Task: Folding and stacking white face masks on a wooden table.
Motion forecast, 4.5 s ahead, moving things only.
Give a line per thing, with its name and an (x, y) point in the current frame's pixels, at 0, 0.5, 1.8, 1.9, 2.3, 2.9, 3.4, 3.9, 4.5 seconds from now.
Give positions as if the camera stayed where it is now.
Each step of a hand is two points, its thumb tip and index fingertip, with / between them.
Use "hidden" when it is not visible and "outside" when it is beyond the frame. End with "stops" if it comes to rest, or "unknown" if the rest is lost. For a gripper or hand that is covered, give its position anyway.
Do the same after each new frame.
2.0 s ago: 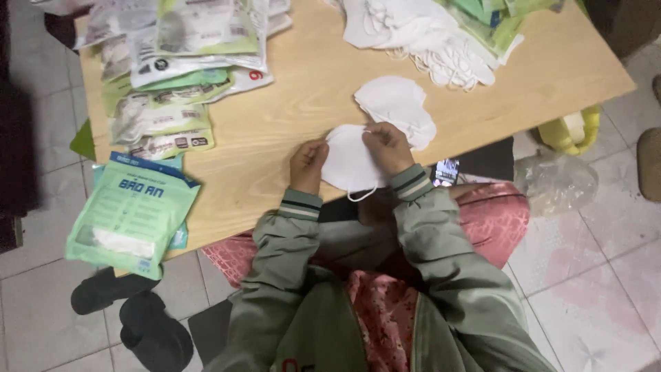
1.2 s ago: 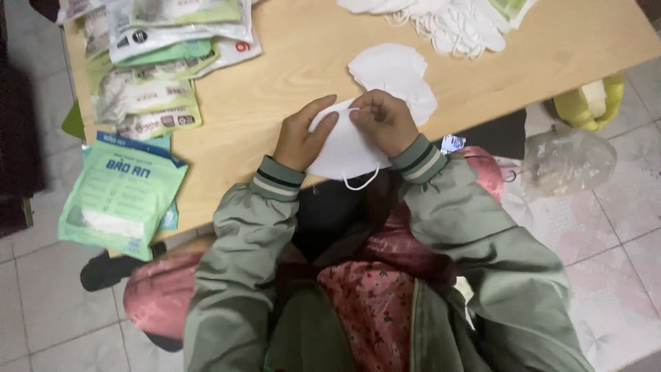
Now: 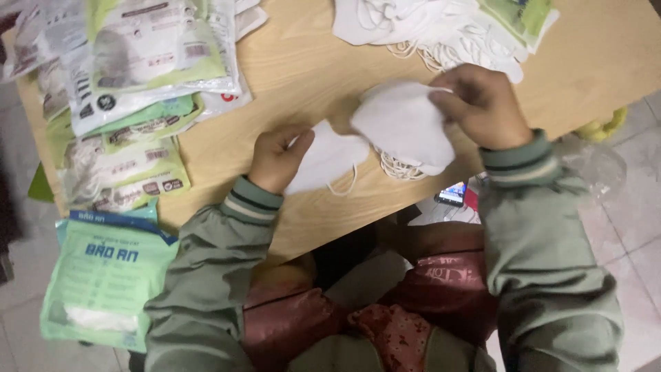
stack of white face masks: (325, 158) (351, 175) (372, 185) (372, 185) (378, 176) (381, 176) (354, 152) (320, 153) (308, 153)
white face mask: (403, 124) (377, 174) hidden hidden hidden hidden hidden hidden hidden
white face mask: hidden (401, 101) (402, 122) (401, 122) (402, 121) (383, 170) hidden hidden hidden
white face mask: hidden hidden hidden hidden hidden (404, 99) (404, 99) (404, 120) (403, 120)
left hand: (308, 138)/(309, 130) (352, 128)/(360, 132) (359, 163)/(365, 154) (359, 163)/(365, 153) (365, 155)/(369, 143) (362, 154)/(367, 144) (326, 139)/(327, 127) (299, 139)/(296, 131) (291, 144)/(286, 137)
right hand: (436, 99)/(435, 89) (380, 149)/(386, 139) (427, 108)/(428, 88) (432, 103)/(431, 93) (426, 94)/(432, 85) (388, 132)/(383, 128) (386, 103)/(395, 80) (373, 92)/(373, 93) (371, 93)/(371, 92)

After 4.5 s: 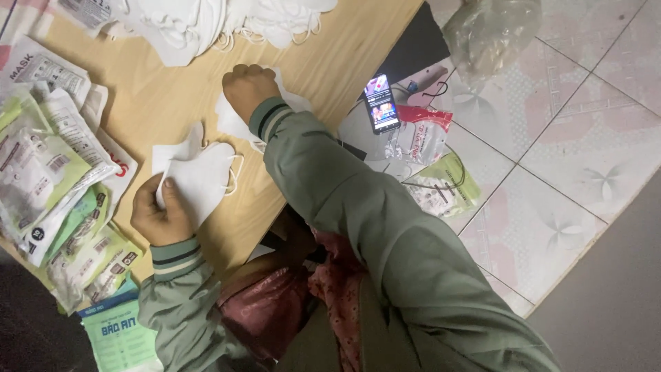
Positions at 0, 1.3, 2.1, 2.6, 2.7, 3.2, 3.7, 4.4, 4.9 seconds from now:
stack of white face masks: (194, 181) (188, 200) (203, 181) (203, 177) (201, 176) (200, 185) (208, 199) (214, 194) (200, 192)
white face mask: (243, 114) (184, 202) hidden hidden hidden hidden hidden hidden hidden
white face mask: hidden (242, 99) (242, 99) (234, 102) (233, 104) (186, 164) (196, 207) hidden hidden
left hand: (167, 183)/(163, 179) (146, 188)/(151, 182) (160, 186)/(158, 175) (163, 182)/(160, 174) (166, 181)/(160, 174) (170, 185)/(167, 179) (175, 183)/(184, 181) (173, 188)/(175, 180) (173, 192)/(165, 177)
right hand: (242, 85)/(241, 85) (168, 188)/(164, 175) (247, 86)/(240, 39) (259, 73)/(245, 62) (257, 72)/(247, 66) (212, 113)/(204, 106) (187, 177)/(190, 168) (264, 111)/(267, 68) (243, 74)/(242, 65)

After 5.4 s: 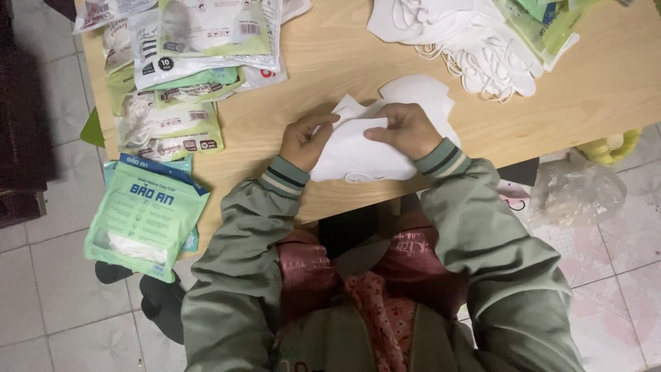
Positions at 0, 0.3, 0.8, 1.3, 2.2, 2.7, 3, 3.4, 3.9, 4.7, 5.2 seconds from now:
stack of white face masks: (353, 150) (354, 155) (350, 146) (350, 160) (336, 151) (351, 154) (353, 148) (349, 141) (349, 142) (341, 152) (345, 146)
white face mask: (421, 101) (421, 101) (421, 101) (413, 105) (391, 131) (353, 151) hidden hidden hidden hidden hidden
white face mask: hidden hidden hidden hidden hidden (429, 106) (429, 106) (429, 106) (423, 110) (352, 135) (344, 143)
left hand: (329, 125)/(336, 118) (343, 131)/(344, 120) (330, 129)/(333, 120) (332, 138)/(336, 130) (324, 121)/(327, 114) (337, 121)/(342, 119) (335, 119)/(338, 115) (322, 116)/(325, 110) stops
right hand: (367, 134)/(372, 125) (351, 139)/(358, 129) (417, 111)/(441, 72) (420, 106)/(446, 68) (414, 98)/(417, 89) (361, 126)/(367, 120) (376, 107)/(382, 99) (415, 114)/(434, 76) (418, 106)/(432, 76) (370, 126)/(378, 77) (360, 133)/(366, 92)

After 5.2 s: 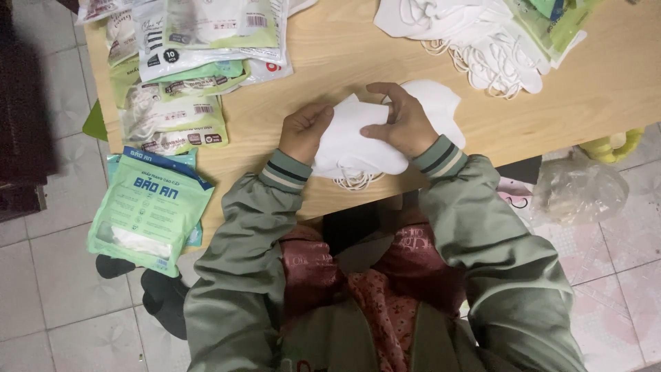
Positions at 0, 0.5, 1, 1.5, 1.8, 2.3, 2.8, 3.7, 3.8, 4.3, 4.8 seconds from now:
stack of white face masks: (348, 143) (349, 146) (345, 137) (345, 146) (346, 147) (334, 141) (349, 136) (356, 137) (356, 135) (357, 138) (351, 139)
white face mask: (359, 136) (355, 138) hidden (344, 128) (347, 132) (343, 122) (348, 132) hidden hidden hidden hidden
white face mask: (436, 106) (436, 106) (436, 106) (436, 106) (436, 106) (436, 106) (436, 106) (436, 106) (436, 106) (430, 98) (437, 76)
left hand: (326, 109)/(331, 107) (336, 109)/(341, 109) (312, 103)/(318, 101) (321, 105)/(327, 104) (321, 104)/(327, 104) (308, 97)/(317, 97) (319, 102)/(326, 98) (330, 122)/(334, 90) (329, 120)/(328, 84) (334, 121)/(339, 115) (328, 121)/(332, 112)
right hand: (364, 129)/(371, 88) (358, 141)/(363, 82) (401, 95)/(400, 81) (347, 119)/(372, 64) (348, 125)/(359, 89) (343, 145)/(347, 142) (361, 116)/(370, 87) (426, 75)/(435, 61) (429, 88)/(455, 60) (431, 99)/(442, 80) (441, 70)/(455, 57)

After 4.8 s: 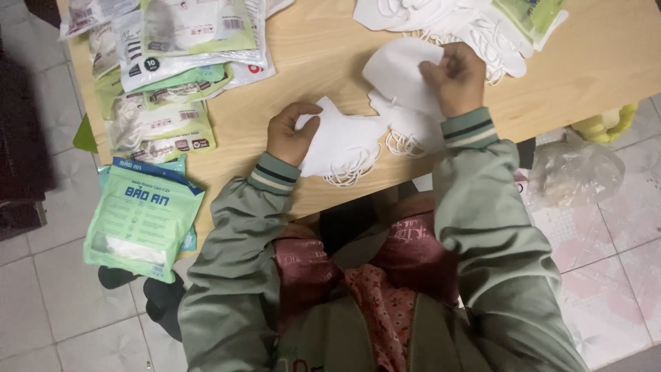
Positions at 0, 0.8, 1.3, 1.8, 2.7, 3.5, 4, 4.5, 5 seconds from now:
stack of white face masks: (339, 139) (346, 151) (340, 144) (340, 143) (347, 153) (341, 147) (340, 146) (339, 146) (334, 151)
white face mask: (405, 75) (344, 149) hidden hidden hidden hidden hidden hidden hidden
white face mask: hidden (412, 101) (412, 101) (410, 99) (348, 153) hidden hidden hidden hidden
white face mask: hidden hidden hidden hidden (413, 102) (413, 102) (405, 106) (404, 100) (352, 147)
left hand: (314, 123)/(318, 113) (330, 124)/(329, 109) (322, 126)/(330, 116) (320, 124)/(326, 114) (338, 121)/(338, 111) (323, 125)/(331, 116) (323, 122)/(329, 112) (321, 121)/(328, 110) (325, 114)/(331, 108)
right hand: (425, 65)/(438, 52) (349, 124)/(355, 110) (422, 102)/(433, 74) (429, 84)/(435, 73) (344, 137)/(354, 126) (428, 104)/(433, 76) (428, 98)/(433, 81) (427, 81)/(434, 64) (373, 124)/(376, 121)

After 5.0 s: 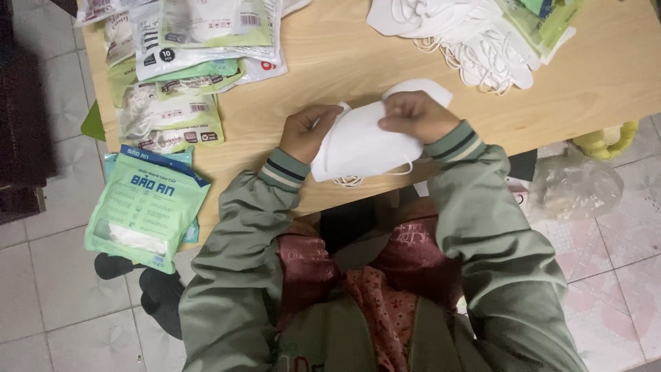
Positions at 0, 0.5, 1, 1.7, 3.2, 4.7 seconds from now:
white face mask: (367, 142) (351, 146) hidden hidden hidden hidden
white face mask: (421, 91) (421, 91) (414, 108) (393, 129) (348, 147) hidden
white face mask: hidden hidden hidden hidden (414, 109) (353, 152)
left hand: (333, 113)/(340, 107) (337, 120)/(339, 109) (330, 116)/(336, 104) (326, 117)/(334, 107) (332, 118)/(339, 109) (334, 128)/(338, 117)
right hand: (381, 125)/(384, 122) (365, 125)/(368, 117) (432, 108)/(446, 86) (408, 105)/(411, 97) (436, 107)/(444, 92) (373, 110)/(371, 99)

